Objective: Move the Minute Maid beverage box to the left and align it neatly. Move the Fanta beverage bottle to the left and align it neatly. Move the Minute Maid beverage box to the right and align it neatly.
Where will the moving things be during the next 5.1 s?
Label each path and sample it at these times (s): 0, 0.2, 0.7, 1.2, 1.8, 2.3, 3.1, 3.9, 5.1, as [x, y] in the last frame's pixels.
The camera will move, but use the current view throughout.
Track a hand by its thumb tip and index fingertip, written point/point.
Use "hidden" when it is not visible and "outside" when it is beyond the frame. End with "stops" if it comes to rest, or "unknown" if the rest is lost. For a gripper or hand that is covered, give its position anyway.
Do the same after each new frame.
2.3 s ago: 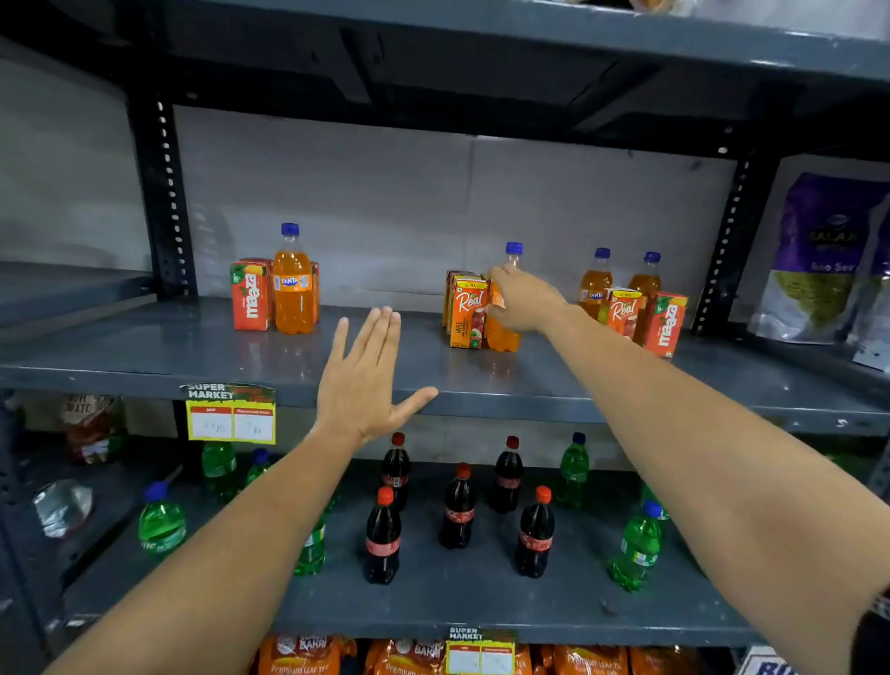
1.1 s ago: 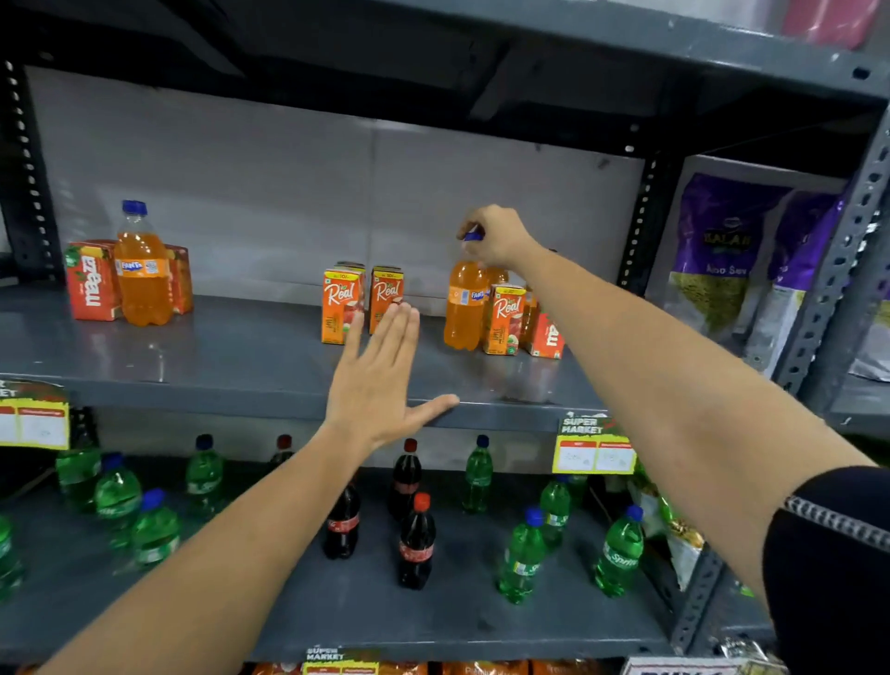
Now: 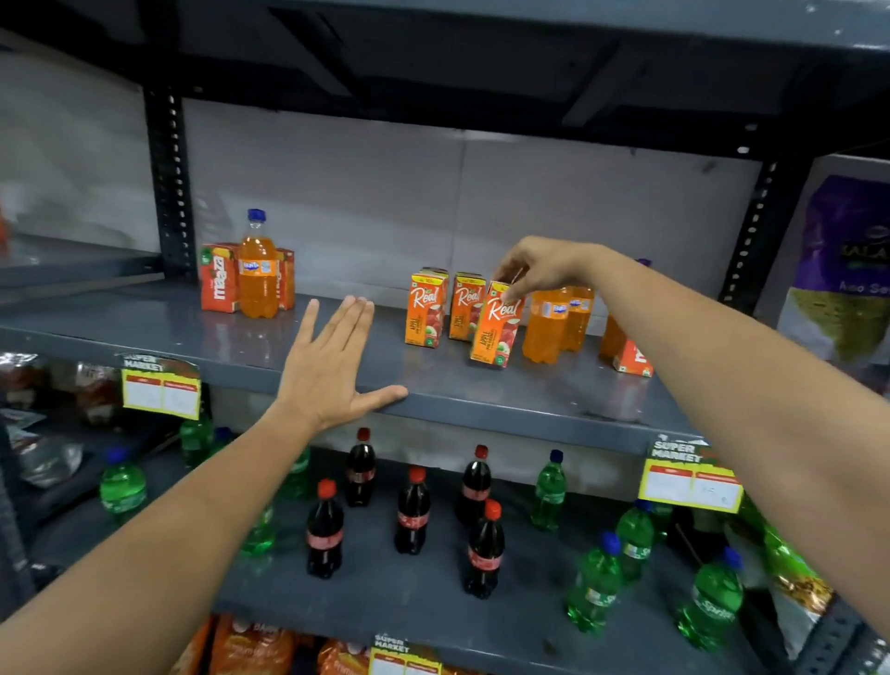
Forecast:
orange Real juice carton: [496, 326] [468, 312] [456, 314] stops
red Maaza juice carton: [634, 352] [634, 352] [634, 352] [640, 342] [556, 339] [301, 286] [310, 292] stops
orange Fanta bottle with blue cap: [257, 269] [257, 269] [257, 269] [257, 269] [257, 269] [257, 269] [247, 269] [598, 320] [613, 319]
left hand: [407, 384]/[365, 312] [396, 386]/[357, 311] [395, 385]/[358, 315] [515, 419]/[472, 341] [327, 388]/[283, 321] [196, 355]/[186, 292] [196, 355]/[187, 292] [501, 414]/[455, 346] [261, 374]/[222, 319]
right hand: [502, 296]/[493, 281] [471, 290]/[466, 277] [488, 278]/[485, 263] [642, 326]/[634, 291] [550, 304]/[545, 298] [308, 262]/[316, 253] [244, 216]/[252, 213] [596, 259]/[596, 256] [403, 240]/[413, 237]

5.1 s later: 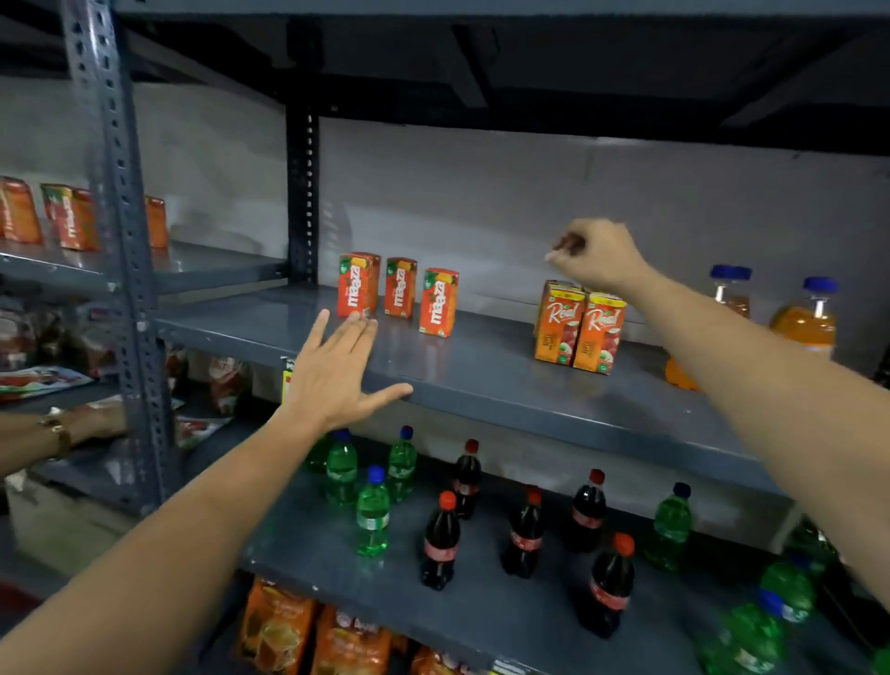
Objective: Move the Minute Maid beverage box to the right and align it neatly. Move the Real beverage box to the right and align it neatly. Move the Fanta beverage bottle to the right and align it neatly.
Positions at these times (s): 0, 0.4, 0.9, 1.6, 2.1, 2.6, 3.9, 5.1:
red Maaza juice carton: [438, 302] [436, 303] [386, 292] stops
left hand: [410, 384]/[367, 328] [356, 368]/[339, 310] [329, 281]/[314, 263] [349, 300]/[350, 287] [350, 299]/[351, 287] [342, 303]/[331, 298] [553, 348]/[537, 332] [699, 373]/[663, 353]
right hand: [551, 254]/[558, 251] [436, 288]/[452, 268] [385, 286]/[410, 257] [389, 306]/[406, 292] [388, 307]/[405, 293] [411, 301]/[424, 304] [603, 348]/[617, 341] [798, 379]/[831, 382]

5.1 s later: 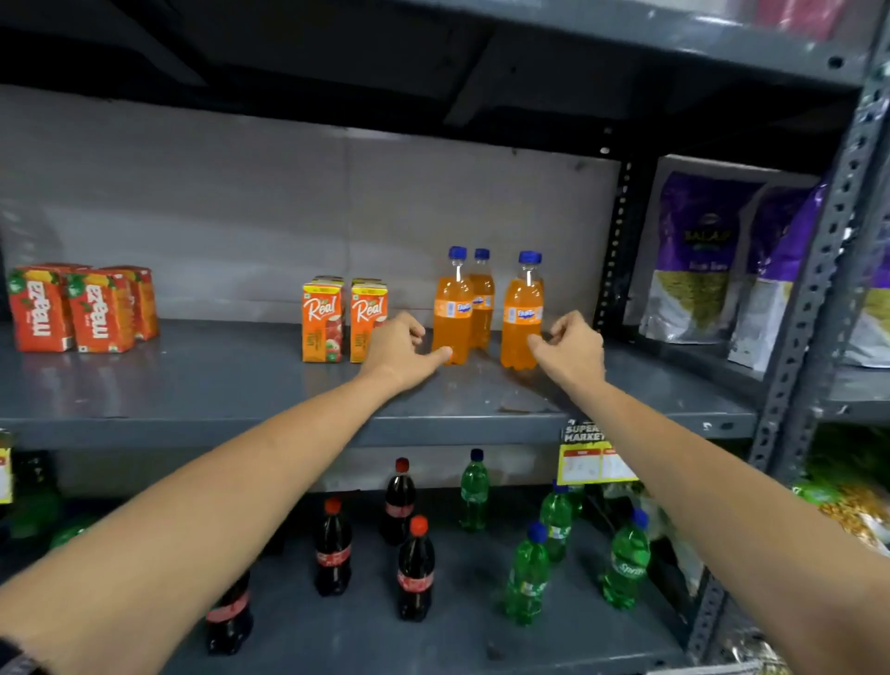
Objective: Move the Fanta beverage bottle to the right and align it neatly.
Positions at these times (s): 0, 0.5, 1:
orange Fanta bottle with blue cap: [453, 310] [483, 312] [496, 309]
orange Fanta bottle with blue cap: [523, 316] [545, 314] [544, 311]
left hand: [451, 348]/[424, 334] [502, 339]/[464, 315] [513, 337]/[481, 310]

